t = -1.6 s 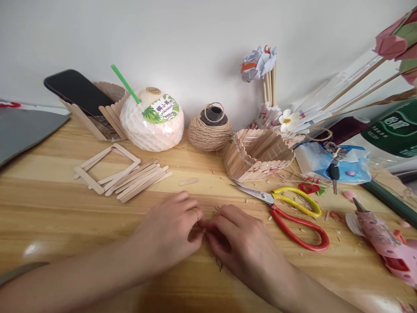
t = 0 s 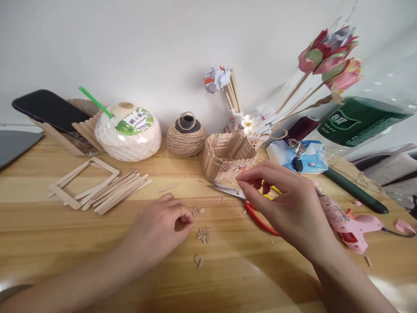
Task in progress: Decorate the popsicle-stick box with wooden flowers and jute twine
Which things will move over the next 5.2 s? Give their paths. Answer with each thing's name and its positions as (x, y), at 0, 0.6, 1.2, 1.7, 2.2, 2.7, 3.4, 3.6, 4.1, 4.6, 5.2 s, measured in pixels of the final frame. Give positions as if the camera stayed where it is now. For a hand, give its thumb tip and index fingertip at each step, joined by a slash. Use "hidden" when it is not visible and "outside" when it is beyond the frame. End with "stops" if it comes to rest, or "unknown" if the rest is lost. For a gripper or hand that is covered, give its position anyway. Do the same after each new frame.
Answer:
left hand: (187, 220)/(189, 226) (200, 216)/(199, 221) (192, 209)/(194, 217) (189, 207)/(190, 212) (185, 202)/(188, 208) (192, 205)/(195, 213) (186, 201)/(190, 205) stops
right hand: (245, 180)/(239, 187) (249, 193)/(244, 196) (213, 216)/(209, 222) (208, 214)/(207, 221) (210, 213)/(204, 219) (212, 213)/(206, 220) (208, 216)/(205, 225) (206, 216)/(206, 220) (206, 217)/(206, 225) (254, 195)/(248, 199) (246, 210)/(248, 220)

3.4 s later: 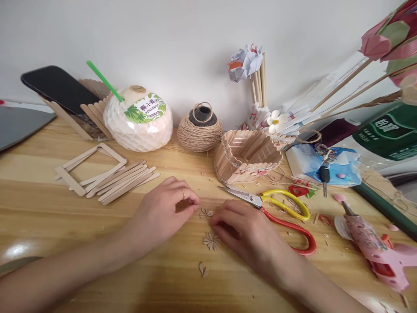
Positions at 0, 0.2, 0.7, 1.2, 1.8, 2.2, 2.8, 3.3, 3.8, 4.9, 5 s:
small wooden stick piece: hidden hidden hidden hidden hidden (318, 305) (304, 250) (262, 204) (256, 199) (262, 210) (261, 210)
left hand: (193, 201)/(197, 207) (192, 201)/(196, 206) (191, 203)/(195, 207) (192, 204)/(194, 210) (194, 204)/(194, 207) (277, 305)/(261, 285) (293, 251)/(281, 247) (260, 211)/(255, 207) (251, 202)/(251, 210) (260, 210)/(260, 210) (256, 209)/(263, 206)
right hand: (216, 222)/(212, 231) (215, 221)/(214, 226) (214, 223)/(214, 232) (274, 207)/(266, 210) (263, 222)/(263, 234) outside/(304, 290) (314, 251)/(304, 252) (269, 202)/(263, 208) (260, 200)/(253, 203) (264, 209)/(260, 218) (264, 209)/(259, 218)

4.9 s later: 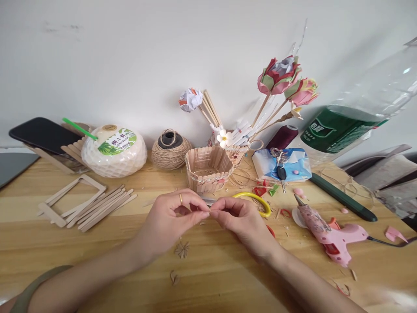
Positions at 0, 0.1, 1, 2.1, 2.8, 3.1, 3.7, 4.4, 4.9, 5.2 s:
scissors with red and yellow handles: (241, 205) (241, 205) (241, 205) (241, 205) (241, 205) (233, 211) (263, 225) (212, 220) stops
small wooden stick piece: (210, 211) (209, 212) (196, 201) (209, 210) (204, 206) (202, 205) (190, 199) (182, 179) (183, 182) (182, 184)
left hand: (208, 212)/(209, 212) (206, 212)/(212, 208) (192, 202)/(196, 204) (208, 213)/(208, 215) (203, 206)/(203, 208) (202, 206)/(199, 205) (188, 199)/(189, 200) (180, 180)/(181, 183) stops
right hand: (209, 211)/(210, 219) (210, 211)/(210, 219) (221, 208)/(213, 212) (211, 207)/(213, 218) (234, 203)/(237, 203) (253, 226)/(245, 209) (242, 234)/(257, 236) (195, 236)/(200, 226) (191, 234)/(197, 221) (194, 232)/(203, 226)

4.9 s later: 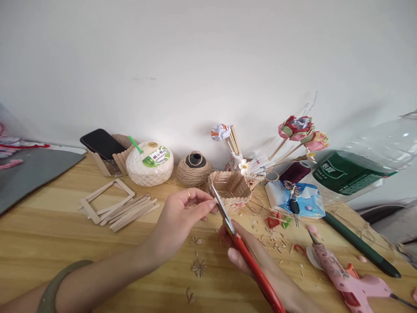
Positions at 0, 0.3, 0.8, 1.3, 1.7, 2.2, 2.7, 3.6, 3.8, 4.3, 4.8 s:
right hand: (226, 249)/(219, 240) (226, 248)/(225, 246) (230, 256)/(226, 249) (231, 257)/(228, 250) (229, 254)/(229, 251) (229, 253)/(236, 255) (218, 253)/(236, 253) (226, 254)/(230, 253) (230, 255)/(226, 253) (230, 253)/(231, 254) (226, 249)/(232, 254)

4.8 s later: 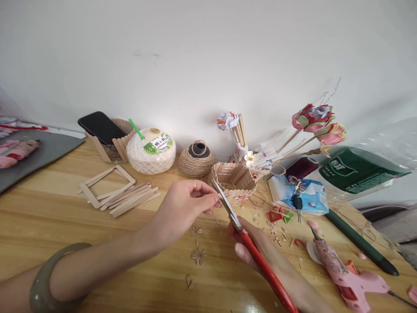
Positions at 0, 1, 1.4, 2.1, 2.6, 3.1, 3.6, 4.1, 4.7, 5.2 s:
scissors with red and yellow handles: (242, 234) (243, 235) (242, 235) (243, 237) (243, 237) (243, 237) (248, 232) (252, 225) (293, 267) (283, 259)
small wooden stick piece: (220, 197) (220, 197) (219, 197) (218, 198) (219, 199) (219, 200) (224, 198) (222, 198) (220, 214) hidden
left hand: (218, 196)/(220, 202) (218, 198)/(219, 202) (216, 200)/(218, 204) (217, 199)/(218, 203) (217, 200)/(218, 204) (216, 200)/(219, 202) (223, 198)/(223, 200) (222, 198)/(219, 198) (215, 212)/(220, 218) (222, 212)/(226, 217)
right hand: (231, 241)/(235, 245) (225, 242)/(241, 250) (224, 243)/(241, 251) (224, 244)/(244, 252) (222, 242)/(246, 251) (224, 243)/(245, 250) (242, 240)/(245, 252) (244, 227)/(245, 245) (296, 275)/(295, 266) (287, 243)/(278, 238)

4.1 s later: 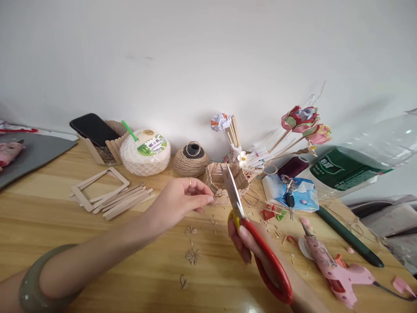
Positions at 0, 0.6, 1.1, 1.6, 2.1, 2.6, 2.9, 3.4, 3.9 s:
scissors with red and yellow handles: (244, 223) (285, 263) (274, 255) (271, 254) stops
small wooden stick piece: (214, 197) (214, 214) hidden hidden hidden hidden hidden hidden hidden
left hand: (214, 197)/(212, 197) (209, 212)/(214, 218) (216, 212)/(220, 217) (173, 211)/(180, 212) (176, 230)/(183, 235) (191, 236)/(189, 242) (192, 236)/(187, 241) (193, 237)/(188, 243) (194, 236)/(191, 241)
right hand: (235, 225)/(237, 243) (287, 271)/(287, 263) (278, 240)/(270, 236) (228, 212)/(224, 215) (207, 233)/(204, 240) (203, 239)/(202, 246) (213, 237)/(207, 239) (206, 242)/(205, 249) (202, 239)/(199, 245)

